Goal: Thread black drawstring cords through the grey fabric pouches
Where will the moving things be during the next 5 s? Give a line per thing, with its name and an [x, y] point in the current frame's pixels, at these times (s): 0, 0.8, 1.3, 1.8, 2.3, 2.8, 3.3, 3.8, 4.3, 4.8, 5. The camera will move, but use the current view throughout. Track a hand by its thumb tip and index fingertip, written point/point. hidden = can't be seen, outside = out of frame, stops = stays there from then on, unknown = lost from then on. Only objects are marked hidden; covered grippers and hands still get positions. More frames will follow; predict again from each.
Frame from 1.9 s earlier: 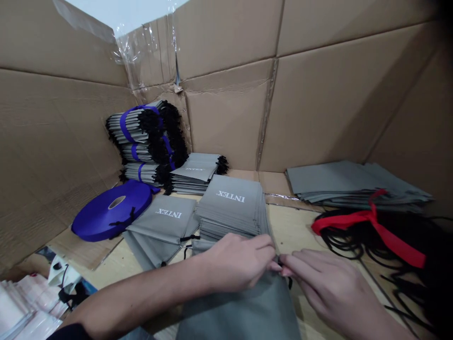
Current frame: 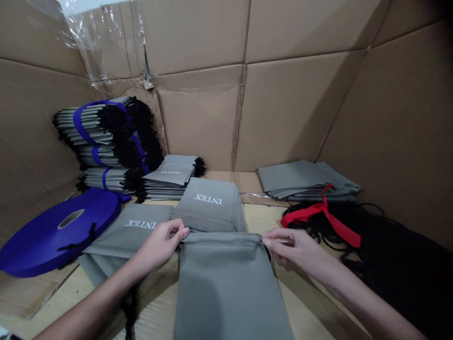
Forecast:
grey fabric pouch: [228, 291] [233, 287] [232, 294] [232, 296] [234, 289] [229, 286] [240, 292] [228, 285] [234, 286] [228, 280] [229, 279]
black drawstring cord: [268, 253] [272, 257] [274, 259] [275, 265] [276, 263] [286, 277] [287, 273] [279, 272] [284, 273] [287, 281] [288, 280]
left hand: [191, 228]/[178, 240] [192, 229]/[178, 241] [193, 232]/[181, 244] [195, 235]/[183, 246] [195, 240]/[189, 239] [191, 230]/[186, 233] [194, 242]/[188, 246] [192, 232]/[187, 236] [197, 230]/[189, 234] [195, 225]/[189, 224] [195, 230]/[189, 226]
right hand: [262, 243]/[262, 248] [262, 237]/[258, 239] [262, 244]/[268, 261] [263, 245]/[264, 255] [268, 239]/[268, 245] [267, 243]/[272, 248] [272, 245]/[279, 249] [269, 244]/[273, 248] [270, 243]/[274, 247] stops

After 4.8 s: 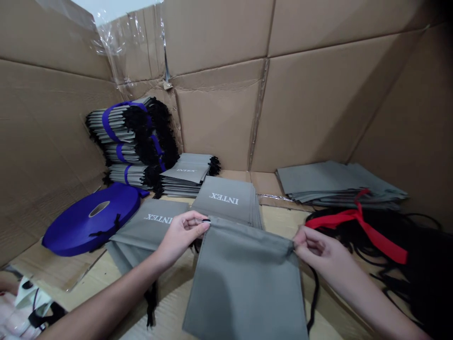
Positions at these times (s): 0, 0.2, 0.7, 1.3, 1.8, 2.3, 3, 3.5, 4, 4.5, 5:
grey fabric pouch: [248, 283] [248, 282] [245, 285] [249, 285] [263, 288] [274, 275] [254, 283] [256, 284] [255, 286] [253, 288] [258, 289]
black drawstring cord: [315, 293] [317, 292] [315, 303] [310, 293] [198, 257] [212, 225] [202, 226] [199, 228] stops
left hand: [214, 224]/[207, 223] [214, 229]/[206, 225] [200, 230]/[201, 230] [195, 233]/[200, 231] [196, 244]/[203, 246] [193, 240]/[204, 244] [213, 230]/[208, 227] [212, 232]/[205, 233] [212, 233]/[206, 231] [212, 231]/[205, 232] [208, 234]/[200, 233]
right hand: [292, 248]/[299, 252] [294, 247]/[301, 251] [296, 252]/[301, 257] [300, 251]/[306, 258] [306, 248]/[313, 256] [315, 238]/[327, 246] [294, 248]/[304, 252] [295, 249]/[305, 253] [298, 249]/[310, 255] [297, 250]/[307, 255] [301, 248]/[312, 253]

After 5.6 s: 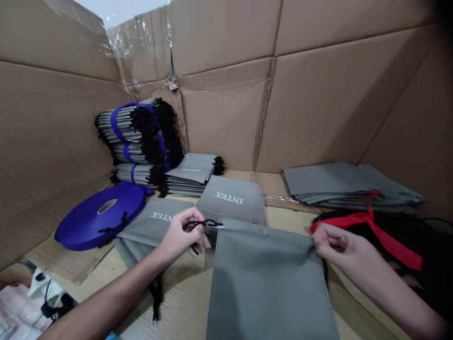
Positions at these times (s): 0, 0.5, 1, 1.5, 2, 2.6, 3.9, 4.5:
grey fabric pouch: [269, 285] [267, 283] [261, 285] [263, 282] [273, 280] [285, 278] [286, 290] [278, 286]
black drawstring cord: [202, 223] [202, 228] [200, 227] [200, 226] [202, 216] [208, 208] [214, 227] [213, 228]
thin metal threading needle: [214, 225] hidden hidden hidden [220, 221] [229, 216] [226, 231] [223, 232]
left hand: [207, 224]/[201, 224] [218, 235]/[213, 223] [215, 228]/[211, 226] [213, 223]/[208, 227] [205, 215]/[198, 217] [199, 210]/[191, 212] [203, 222]/[200, 235] [215, 231]/[217, 225]
right hand: [310, 244]/[323, 249] [307, 247]/[318, 250] [301, 248]/[311, 253] [306, 245]/[318, 251] [316, 240]/[331, 247] [321, 239]/[338, 246] [316, 240]/[334, 245] [316, 242]/[329, 247]

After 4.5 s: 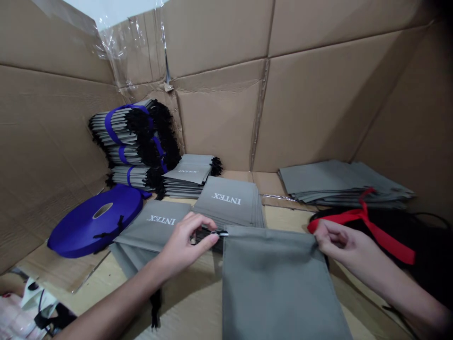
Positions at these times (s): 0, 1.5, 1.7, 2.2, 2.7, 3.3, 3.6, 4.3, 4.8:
grey fabric pouch: [277, 286] [274, 275] [273, 277] [274, 279] [266, 284] [266, 282] [268, 282] [266, 282] [276, 281]
black drawstring cord: [211, 230] [203, 212] [195, 215] [192, 231] [207, 236] [199, 246] [198, 254] [208, 239] [203, 235]
thin metal threading needle: [222, 233] [216, 219] [213, 223] [215, 227] [210, 235] [211, 234] [212, 239] hidden hidden
left hand: [214, 233]/[215, 227] [190, 206]/[196, 207] [177, 198]/[175, 206] [187, 203]/[191, 203] [205, 232]/[211, 233] [203, 233]/[203, 237] [206, 237]/[205, 240] [212, 237]/[213, 237] [177, 207]/[196, 213]
right hand: [313, 241]/[327, 245] [322, 236]/[334, 244] [318, 238]/[331, 246] [313, 237]/[325, 245] [302, 243]/[317, 251] [300, 242]/[317, 251] [299, 241]/[314, 251] [305, 247]/[313, 253] [314, 242]/[323, 247]

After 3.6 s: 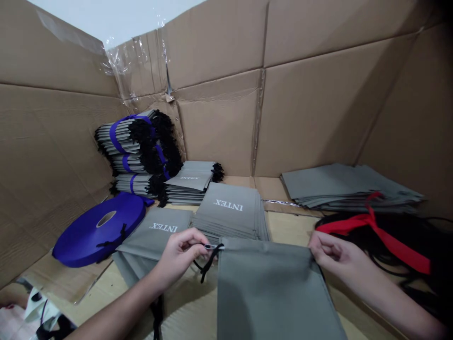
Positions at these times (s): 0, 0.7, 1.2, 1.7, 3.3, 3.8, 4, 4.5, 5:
grey fabric pouch: [273, 293] [270, 293] [281, 292] [275, 301] [257, 321] [246, 315] [248, 316] [252, 318] [263, 317]
black drawstring cord: [200, 263] [210, 247] [203, 243] [186, 291] [285, 265] [284, 252] [272, 233] [314, 270] [298, 261]
thin metal threading needle: [213, 247] hidden hidden hidden [334, 258] [347, 242] [361, 232] [382, 238] [410, 246]
left hand: [207, 245]/[206, 248] [214, 245]/[214, 245] [178, 215]/[197, 221] [241, 246]/[232, 255] [219, 270]/[204, 280] [210, 267]/[198, 279] unknown
right hand: [302, 249]/[320, 259] [310, 256]/[318, 261] [319, 249]/[329, 256] [318, 251]/[316, 256] [408, 244]/[406, 259] [402, 238]/[400, 239] [408, 234]/[410, 243] [354, 231]/[347, 238] [316, 259]/[315, 274]

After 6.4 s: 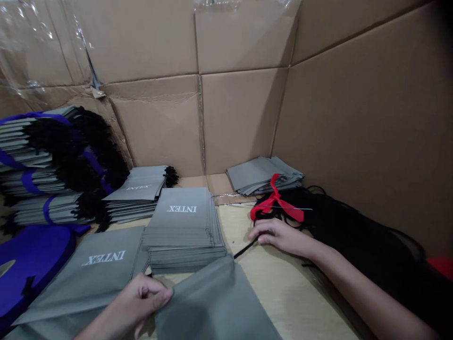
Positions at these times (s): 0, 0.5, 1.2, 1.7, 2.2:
grey fabric pouch: [212, 309] [206, 301] [218, 299] [229, 304] [203, 318]
black drawstring cord: [246, 248] [245, 250] [251, 247] [248, 252] [240, 258]
left hand: [174, 289]/[157, 320] [170, 283]/[162, 318] [171, 308]/[160, 317] outside [135, 325]/[143, 310]
right hand: [255, 239]/[249, 241] [256, 237]/[251, 241] [261, 234]/[263, 237] [259, 232]/[261, 237] [248, 238]/[247, 247]

